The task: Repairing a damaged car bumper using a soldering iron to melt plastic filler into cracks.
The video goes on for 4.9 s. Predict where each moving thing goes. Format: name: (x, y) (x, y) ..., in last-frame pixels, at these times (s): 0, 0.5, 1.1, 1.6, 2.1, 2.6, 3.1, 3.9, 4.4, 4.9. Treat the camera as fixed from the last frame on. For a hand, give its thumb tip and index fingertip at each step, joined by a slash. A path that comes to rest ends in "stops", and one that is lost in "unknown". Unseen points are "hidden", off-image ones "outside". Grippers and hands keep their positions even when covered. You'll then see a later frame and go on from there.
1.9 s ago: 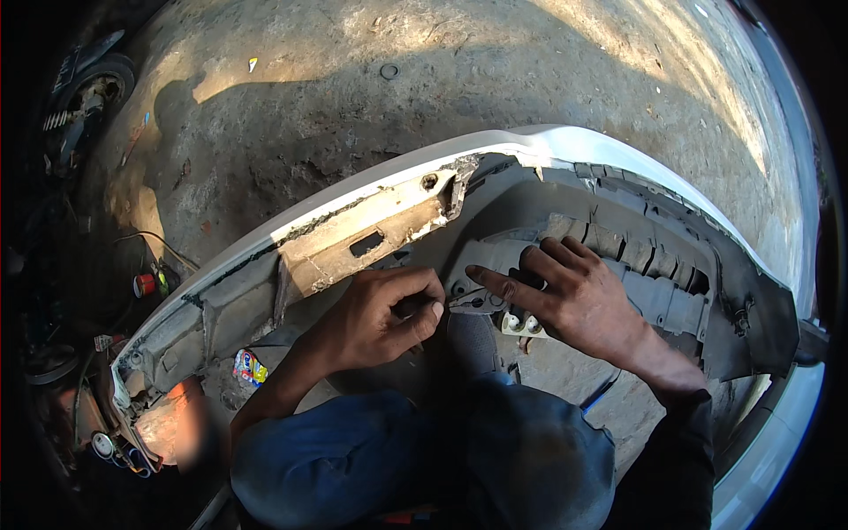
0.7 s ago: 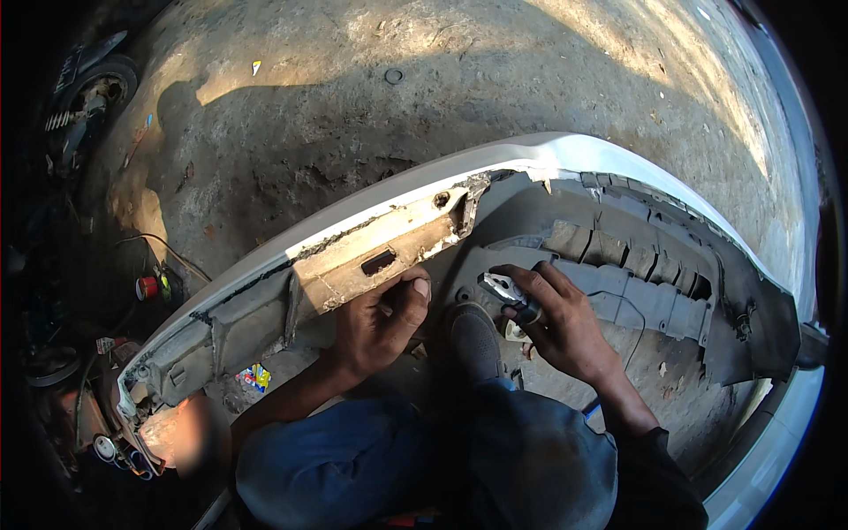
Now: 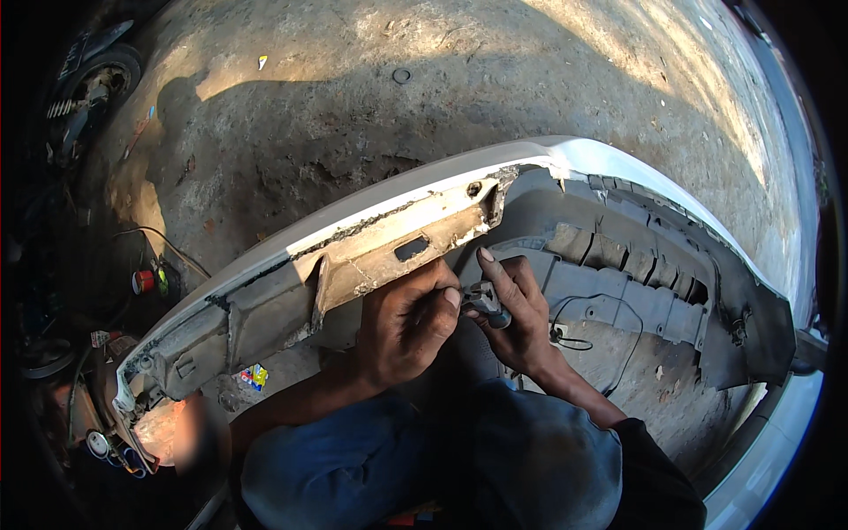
metal pliers with dark teal handles: (488, 306) (496, 310) (496, 318) (490, 314) (533, 262) (525, 275) (530, 280) (553, 302) stops
small thin wire piece: hidden hidden hidden hidden hidden hidden (469, 297) (457, 181) (448, 179) (448, 184)
left hand: (452, 295)/(450, 304) (463, 304)/(462, 311) (472, 308)/(464, 310) (464, 304)/(461, 300) (459, 309)/(454, 303) (455, 287)/(450, 290) (460, 295)/(452, 292) (444, 383)/(455, 348) (424, 504)/(446, 438) (388, 272)/(430, 203)
right hand: (469, 315)/(478, 254) (471, 314)/(473, 265) (467, 326)/(468, 277) (468, 316)/(466, 268) (529, 289)/(539, 257) (523, 278)/(535, 253) (482, 310)/(494, 286) (497, 212)/(504, 168) (486, 210)/(487, 167) (489, 205)/(493, 160)

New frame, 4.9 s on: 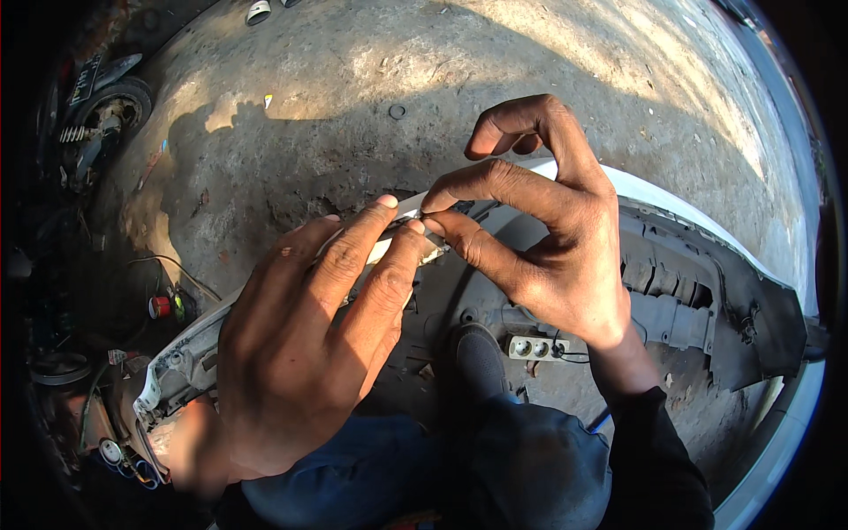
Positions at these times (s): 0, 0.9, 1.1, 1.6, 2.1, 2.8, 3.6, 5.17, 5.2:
metal pliers with dark teal handles: (516, 308) (516, 308) (516, 308) (516, 308) (516, 308) (514, 299) (514, 296) (483, 308) (483, 308)
left hand: (375, 287)/(402, 232) (362, 278)/(402, 227) (358, 283)/(401, 230) (355, 284)/(389, 229) (366, 236)/(371, 215) (365, 241)/(366, 215) (434, 334)/(430, 319) (483, 308)/(500, 304) (478, 311)/(498, 311)
right hand: (457, 231)/(453, 194) (460, 233)/(459, 201) (460, 233)/(451, 203) (455, 234)/(447, 206) (439, 230)/(435, 206) (454, 239)/(444, 208) (523, 321)/(529, 303) (510, 309)/(514, 300) (512, 306)/(516, 295)

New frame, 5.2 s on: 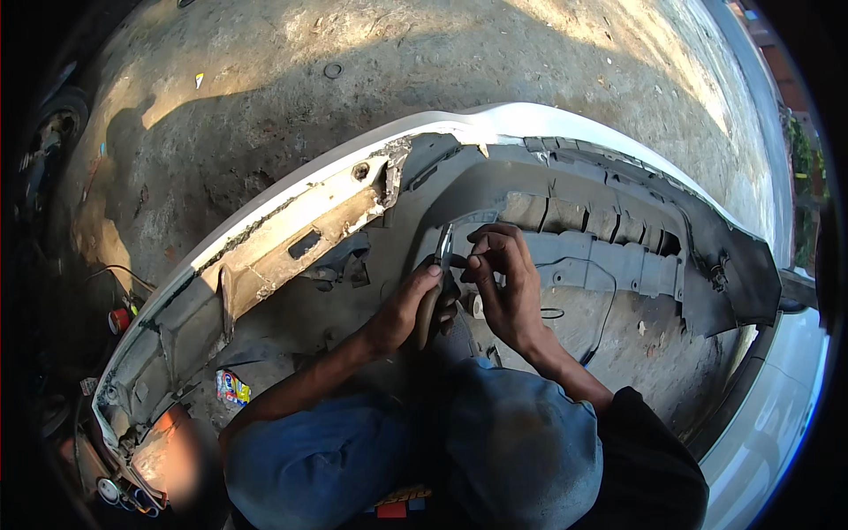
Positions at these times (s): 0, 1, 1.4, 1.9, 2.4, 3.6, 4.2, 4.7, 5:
metal pliers with dark teal handles: (440, 269) (438, 275) (436, 271) (428, 273) (442, 253) (454, 290) stops
small thin wire piece: hidden (455, 244) (454, 242) (452, 246) (497, 229) (361, 171) (330, 178) (335, 175) (336, 173)
left hand: (435, 273)/(458, 271) (438, 317)/(451, 281) (443, 307)/(443, 293) (447, 310)/(443, 304) (456, 284)/(449, 258) (411, 492)/(456, 418) (297, 281)/(314, 186) (297, 280)/(317, 204) (302, 280)/(315, 209)
right hand: (472, 265)/(476, 253) (472, 256)/(475, 241) (469, 257)/(471, 240) (463, 256)/(469, 243) (502, 243)/(509, 227) (403, 162)/(389, 136) (380, 166)/(351, 139) (371, 190)/(367, 156) (376, 198)/(367, 161)

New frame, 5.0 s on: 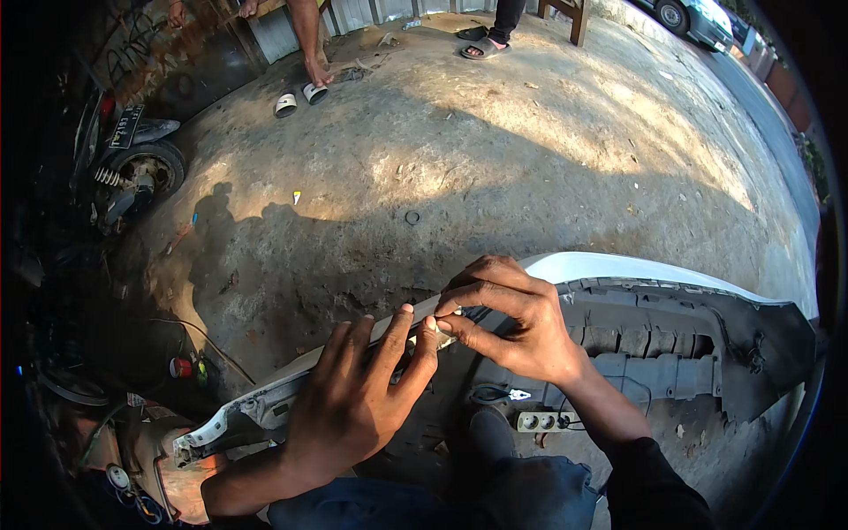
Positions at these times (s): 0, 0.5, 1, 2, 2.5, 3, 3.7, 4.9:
left hand: (404, 370)/(421, 330) (398, 359)/(420, 319) (399, 362)/(421, 323) (396, 350)/(415, 308) (397, 352)/(423, 315) (403, 350)/(421, 315) (424, 331)/(415, 306) (427, 325)/(422, 309)

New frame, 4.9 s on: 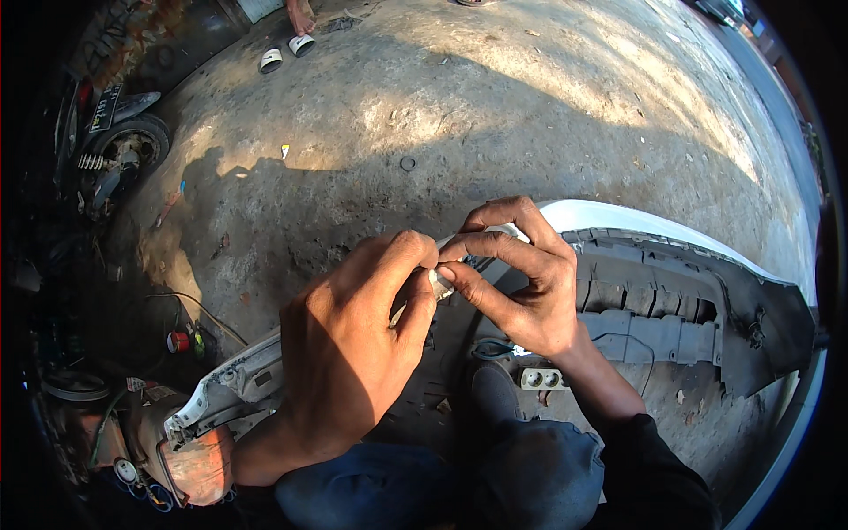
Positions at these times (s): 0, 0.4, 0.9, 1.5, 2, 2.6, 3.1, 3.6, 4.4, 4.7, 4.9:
blue-handled soldering iron: (614, 443) (614, 443) (614, 443) (614, 443) (614, 443) (614, 443) (614, 443) (607, 457) (659, 332) (612, 291) (597, 294)
right hand: (457, 277)/(456, 251) (458, 276)/(457, 251) (459, 277)/(458, 252) (460, 279)/(458, 251) (458, 278)/(456, 250) (515, 257)/(521, 235) (578, 366)/(579, 361) (620, 441)/(637, 448) (694, 328)/(675, 319) (666, 294)/(639, 276) (645, 304)/(631, 284)

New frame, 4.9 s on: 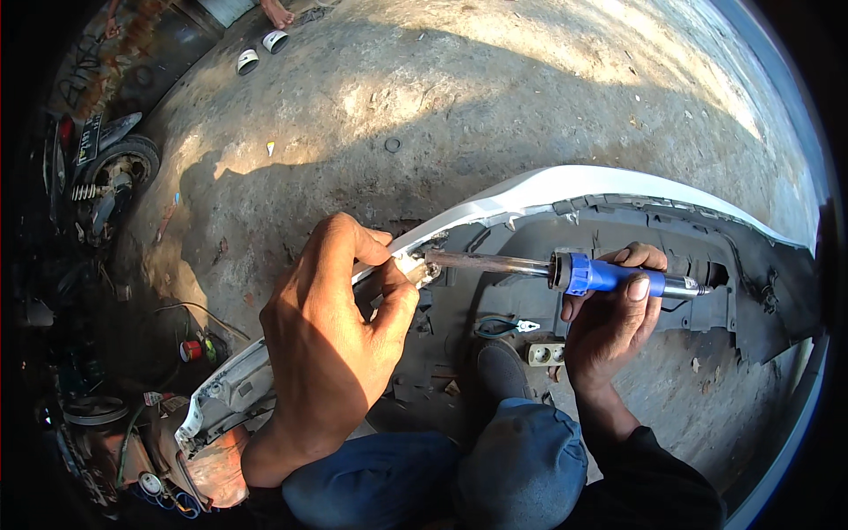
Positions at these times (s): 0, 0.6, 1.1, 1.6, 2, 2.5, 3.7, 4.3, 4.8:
blue-handled soldering iron: (583, 274) (572, 275) (570, 279) (571, 278) (575, 273) (568, 279) (574, 292) (577, 293) (584, 296)
left hand: (403, 277)/(379, 268) (401, 279)/(378, 269) (403, 279)/(378, 269) (404, 279)/(381, 267) (405, 281)/(379, 267) (403, 281)/(377, 267) (382, 275)/(372, 254) (381, 323)/(361, 248) (382, 322)/(371, 248)
right hand: (641, 282)/(625, 258) (633, 282)/(615, 258) (642, 278)/(611, 272) (642, 274)/(613, 269) (638, 271)/(617, 273) (633, 278)/(611, 276) (644, 302)/(619, 283) (646, 304)/(631, 284) (646, 317)/(642, 284)

